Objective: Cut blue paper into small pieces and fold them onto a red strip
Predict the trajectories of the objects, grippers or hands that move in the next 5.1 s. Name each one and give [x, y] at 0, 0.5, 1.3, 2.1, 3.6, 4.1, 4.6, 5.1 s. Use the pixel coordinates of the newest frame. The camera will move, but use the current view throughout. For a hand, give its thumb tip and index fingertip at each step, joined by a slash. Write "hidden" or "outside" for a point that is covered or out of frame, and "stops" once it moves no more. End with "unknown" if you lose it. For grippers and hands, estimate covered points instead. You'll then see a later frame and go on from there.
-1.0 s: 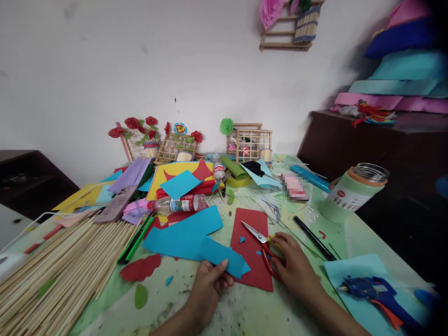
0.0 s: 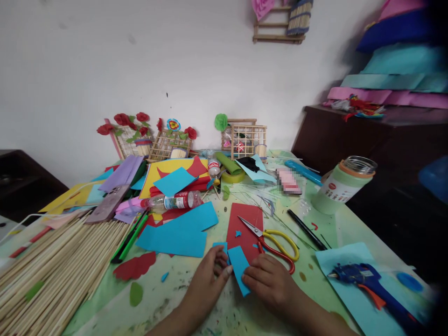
small blue paper strip: [239, 270] [244, 265] [242, 260] [241, 259] [242, 256] [238, 258] stops
left hand: [230, 266]/[227, 250] [236, 293]/[248, 284] [237, 287]/[249, 278] [231, 284]/[246, 270] [237, 272]/[239, 275] [231, 270]/[233, 281] [233, 280]/[241, 275] [231, 280]/[237, 276]
right hand: [247, 281]/[242, 279] [247, 264]/[256, 274] [250, 250]/[254, 258] [249, 249]/[252, 254] [243, 267]/[247, 271] [243, 265]/[246, 268] [241, 257]/[246, 258] [237, 254]/[243, 252]

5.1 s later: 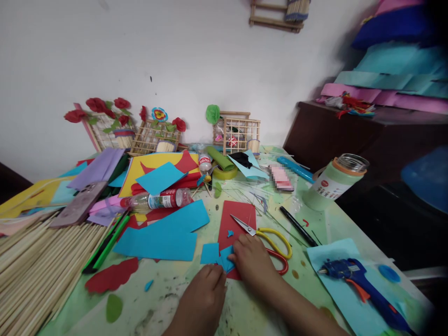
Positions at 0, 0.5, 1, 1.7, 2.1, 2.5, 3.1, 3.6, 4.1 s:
left hand: [223, 284]/[229, 279] [223, 285]/[231, 271] [224, 284]/[230, 275] [224, 277]/[226, 281] [224, 276]/[225, 260] [220, 271]/[222, 278] [227, 278]/[225, 279] [223, 286]/[227, 275] [222, 285]/[227, 279]
right hand: [229, 255]/[235, 252] [228, 255]/[234, 252] [229, 254]/[235, 253] [234, 263]/[232, 242] [232, 263]/[242, 262] [231, 268]/[230, 265] [229, 276]/[236, 281] [231, 267]/[233, 273] [234, 266]/[236, 274]

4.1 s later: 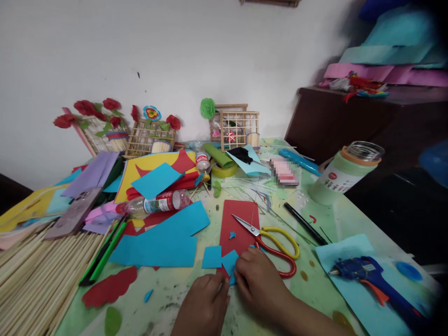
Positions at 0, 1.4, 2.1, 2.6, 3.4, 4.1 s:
small blue paper strip: [231, 273] [230, 268] [233, 272] [235, 283] [233, 281] [235, 284]
left hand: [225, 292]/[230, 285] [231, 282]/[231, 289] [226, 281]/[229, 285] [232, 294]/[234, 278] [233, 289]/[231, 285] [225, 277]/[232, 272]
right hand: [238, 270]/[241, 279] [242, 280]/[239, 281] [234, 288]/[236, 276] [240, 281]/[238, 282] [240, 281]/[241, 285] [242, 300]/[236, 282]

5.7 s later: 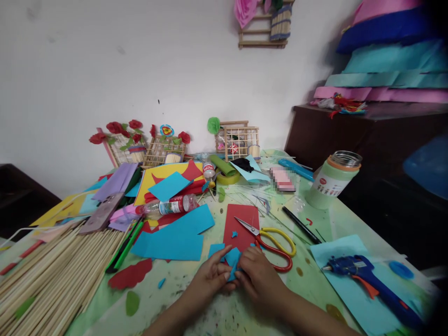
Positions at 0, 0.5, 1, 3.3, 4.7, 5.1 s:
scissors with red and yellow handles: [262, 237] [262, 237] [262, 237] hidden [236, 277] [239, 277]
small blue paper strip: [232, 264] [237, 263] [240, 267] [203, 259] [211, 261] [213, 260]
left hand: [232, 273]/[232, 248] [234, 274]/[233, 251] [237, 280]/[236, 262] [206, 271]/[213, 262] [214, 273]/[220, 270] [214, 268]/[216, 267]
right hand: [238, 273]/[239, 278] [241, 267]/[243, 255] [242, 277]/[237, 253] unknown

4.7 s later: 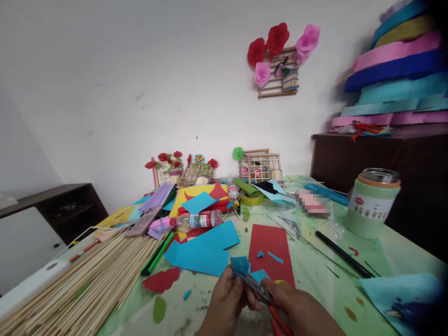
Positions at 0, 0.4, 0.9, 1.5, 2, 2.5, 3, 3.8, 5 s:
scissors with red and yellow handles: [267, 296] [270, 297] [270, 302] [274, 286] [272, 290] [272, 294] [272, 297] [269, 296] [269, 301]
small blue paper strip: [239, 267] [241, 267] [242, 270] [235, 269] [236, 269] [235, 276] [235, 274] [235, 273] [237, 278]
left hand: [244, 276]/[249, 280] [244, 273]/[244, 279] [244, 278]/[243, 283] [242, 271]/[239, 277] [243, 272]/[242, 275] [244, 279]/[240, 289] [242, 279]/[239, 290] [241, 272]/[238, 268] [247, 285]/[243, 280]
right hand: [267, 332]/[259, 305] [273, 327]/[266, 313] [275, 328]/[270, 319] [274, 309]/[267, 295] [272, 325]/[264, 282] [272, 327]/[264, 285] [273, 328]/[263, 289] [276, 323]/[260, 279] [278, 334]/[261, 295]

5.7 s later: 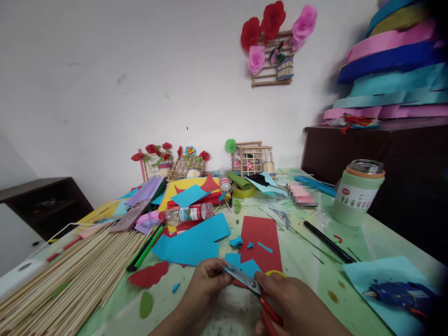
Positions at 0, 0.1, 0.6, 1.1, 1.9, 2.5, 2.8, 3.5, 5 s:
left hand: [234, 276]/[230, 271] [233, 276]/[230, 272] [232, 276]/[229, 274] [231, 276]/[229, 276] [227, 265]/[225, 258] [231, 269]/[225, 262] [232, 270]/[227, 263] [231, 267]/[227, 267] [229, 275]/[224, 275]
right hand: [264, 318]/[257, 299] [265, 318]/[258, 301] [267, 314]/[259, 307] [265, 317]/[260, 309] [261, 313]/[251, 274] [261, 313]/[251, 276] [264, 314]/[250, 278] [269, 311]/[253, 286] [268, 305]/[259, 298]

